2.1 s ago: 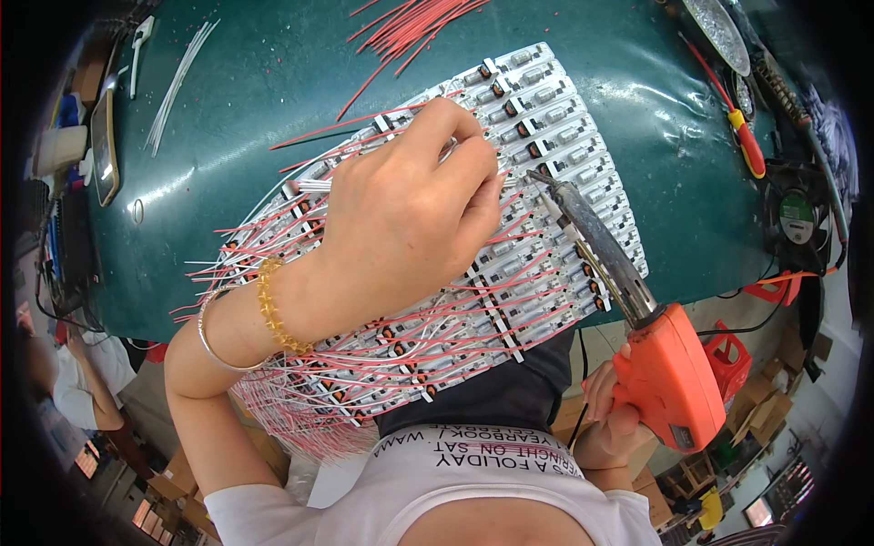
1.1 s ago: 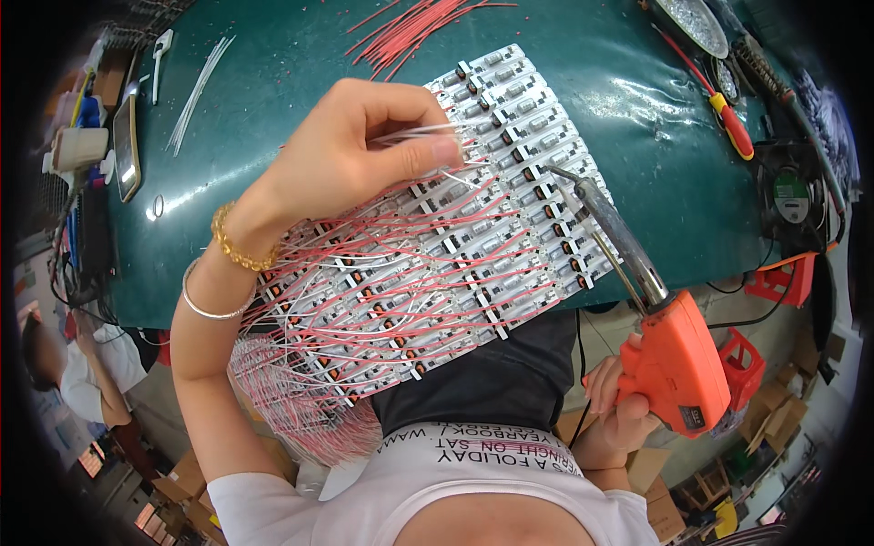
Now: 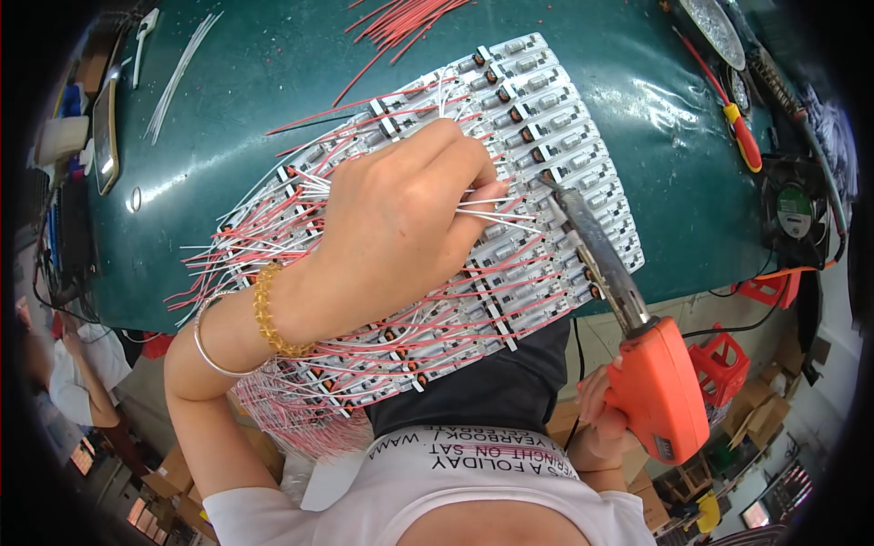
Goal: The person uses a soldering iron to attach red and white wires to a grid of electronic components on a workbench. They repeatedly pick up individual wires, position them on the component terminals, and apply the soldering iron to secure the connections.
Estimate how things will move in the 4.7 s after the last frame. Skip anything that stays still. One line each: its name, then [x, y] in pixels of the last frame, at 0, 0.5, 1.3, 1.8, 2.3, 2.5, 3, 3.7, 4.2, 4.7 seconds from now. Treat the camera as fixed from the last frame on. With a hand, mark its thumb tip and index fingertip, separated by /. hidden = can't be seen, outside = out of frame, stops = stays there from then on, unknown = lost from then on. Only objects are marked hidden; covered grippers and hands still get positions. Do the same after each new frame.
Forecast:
orange soldering gun: [650, 351] [662, 350] [672, 353] [652, 363] [652, 363] [657, 363] [656, 377] [652, 379] [649, 391] [646, 390]
bundle of white wires: [467, 207] [457, 199] [455, 193] hidden hidden hidden hidden hidden hidden hidden
left hand: [483, 189]/[471, 186] [477, 198]/[472, 189] [445, 194]/[442, 187] [499, 210]/[492, 205] [499, 209]/[494, 205] [499, 208]/[494, 203] [497, 237]/[497, 242] [499, 232]/[495, 241] [511, 248]/[515, 249] [516, 245]/[516, 251]
right hand: [586, 416]/[589, 394] [623, 429]/[624, 335] [633, 433]/[633, 338] [621, 434]/[605, 377] [598, 412]/[602, 367] [616, 442]/[625, 353] [613, 454]/[620, 363] [588, 430]/[601, 394] [588, 434]/[604, 393] [586, 413]/[586, 408]

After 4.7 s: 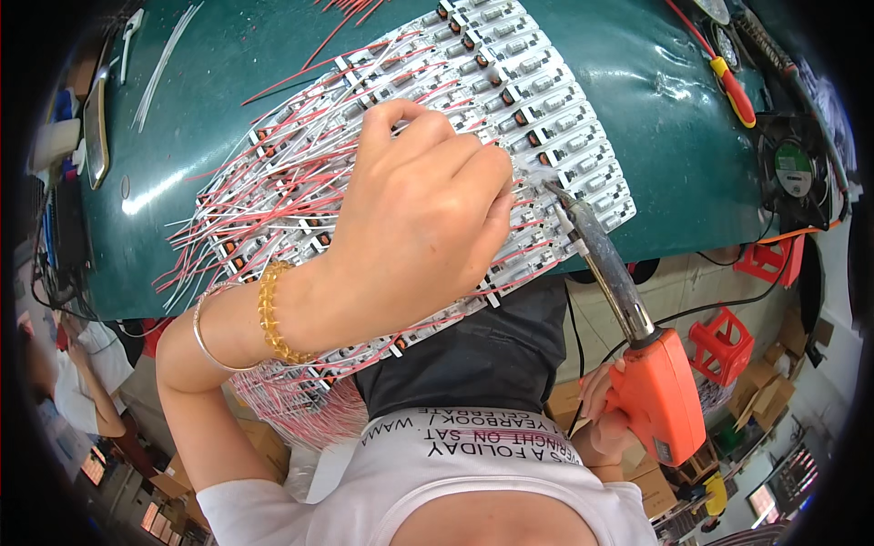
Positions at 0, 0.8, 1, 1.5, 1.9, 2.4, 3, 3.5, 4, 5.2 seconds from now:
orange soldering gun: [650, 360] [681, 325] [681, 318] [680, 317] [670, 321] [683, 370] [643, 378] [628, 367] [649, 378] [642, 387]
few white wires: [158, 64] [178, 43] [180, 46] [181, 43] [212, 25] [430, 264] [444, 259] [444, 254] [445, 255] [473, 266]
left hand: [492, 196]/[491, 200] [175, 64]/[166, 55] [174, 61]/[175, 51] [187, 64]/[187, 53] [203, 44]/[208, 40] [439, 252]/[435, 248] [427, 264]/[420, 264] [426, 261]/[421, 264] [428, 261]/[426, 262] [452, 262]/[459, 262]
right hand: [587, 387]/[587, 381] [637, 401]/[643, 320] [639, 387]/[646, 311] [637, 379]/[645, 313] [631, 384]/[635, 315] [637, 432]/[641, 342] [584, 402]/[586, 408] [569, 414]/[585, 391] [586, 396]/[590, 392] [590, 417]/[594, 413]

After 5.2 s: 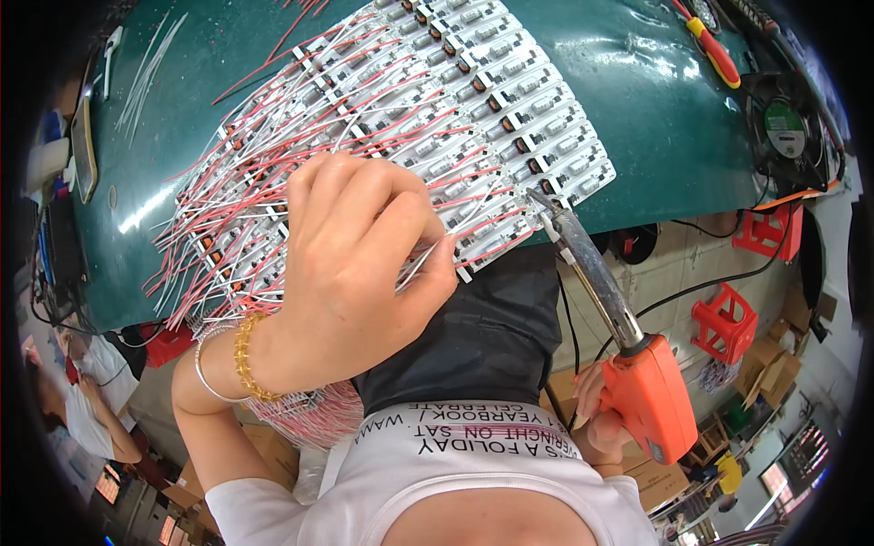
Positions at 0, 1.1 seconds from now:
orange soldering gun: [639, 366] [675, 334]
left hand: [421, 241]/[423, 240] [149, 44]/[138, 51]
right hand: [586, 399]/[591, 395] [629, 401]/[635, 315]

